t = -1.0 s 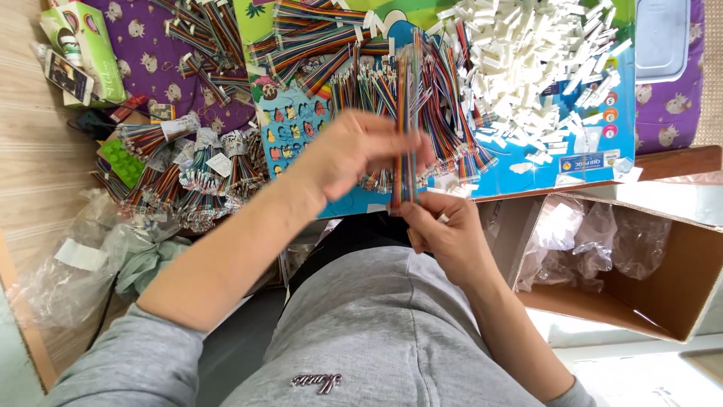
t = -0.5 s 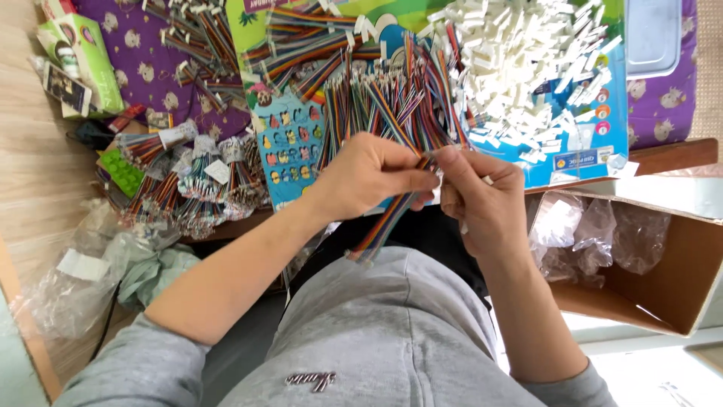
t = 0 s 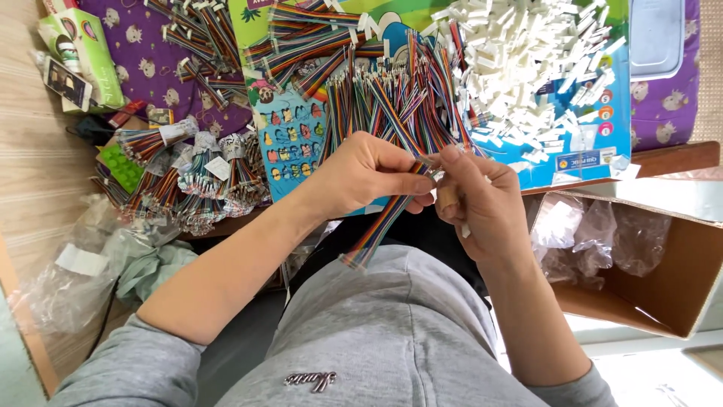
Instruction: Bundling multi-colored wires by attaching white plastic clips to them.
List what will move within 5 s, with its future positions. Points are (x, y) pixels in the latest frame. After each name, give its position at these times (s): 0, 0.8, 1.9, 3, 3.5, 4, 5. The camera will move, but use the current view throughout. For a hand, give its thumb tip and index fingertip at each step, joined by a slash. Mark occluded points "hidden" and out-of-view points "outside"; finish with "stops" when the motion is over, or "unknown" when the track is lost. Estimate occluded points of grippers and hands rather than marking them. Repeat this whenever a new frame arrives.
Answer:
multi-colored ribbon wire: (387, 217) (379, 215) (362, 228) (340, 206) (341, 208) stops
white plastic clip: hidden hidden (427, 204) (418, 202) (416, 201) (417, 192) (407, 206)
handful of white plastic clips: (464, 224) (459, 219) (451, 211) (464, 232) (466, 235) (461, 203) (450, 210)
left hand: (430, 190)/(429, 194) (427, 187)/(425, 187) (415, 215)/(420, 217) (398, 208)/(400, 213) (397, 208)/(403, 215) (402, 202)/(408, 212) (392, 205)/(399, 224)
right hand: (446, 151)/(429, 163) (446, 154)/(424, 175) (434, 173)/(420, 151) (425, 205)/(413, 189) (421, 208)/(418, 193) (419, 197)/(421, 186) (405, 210)/(408, 198)

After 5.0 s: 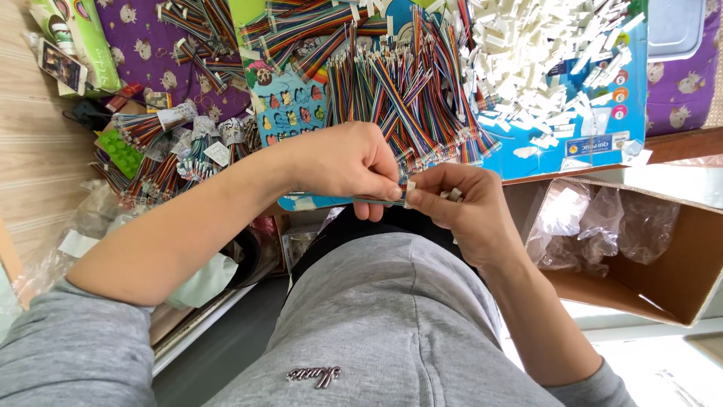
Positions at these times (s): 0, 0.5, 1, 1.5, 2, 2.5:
white plastic clip: (409, 192) (419, 188) (422, 186) (418, 173) (413, 174) (405, 177)
handful of white plastic clips: (454, 197) (466, 223) (467, 226) (454, 211) (454, 217) (450, 218)
left hand: (393, 191)/(400, 211) (393, 168)/(401, 182) (410, 170)/(415, 191) (406, 185)/(400, 204) (393, 171)/(388, 198) (391, 175)/(388, 198)
right hand: (407, 196)/(411, 184) (422, 191)/(421, 183) (422, 188)/(422, 178) (415, 178)/(417, 170) (413, 176)/(412, 168) (405, 179)/(408, 174)

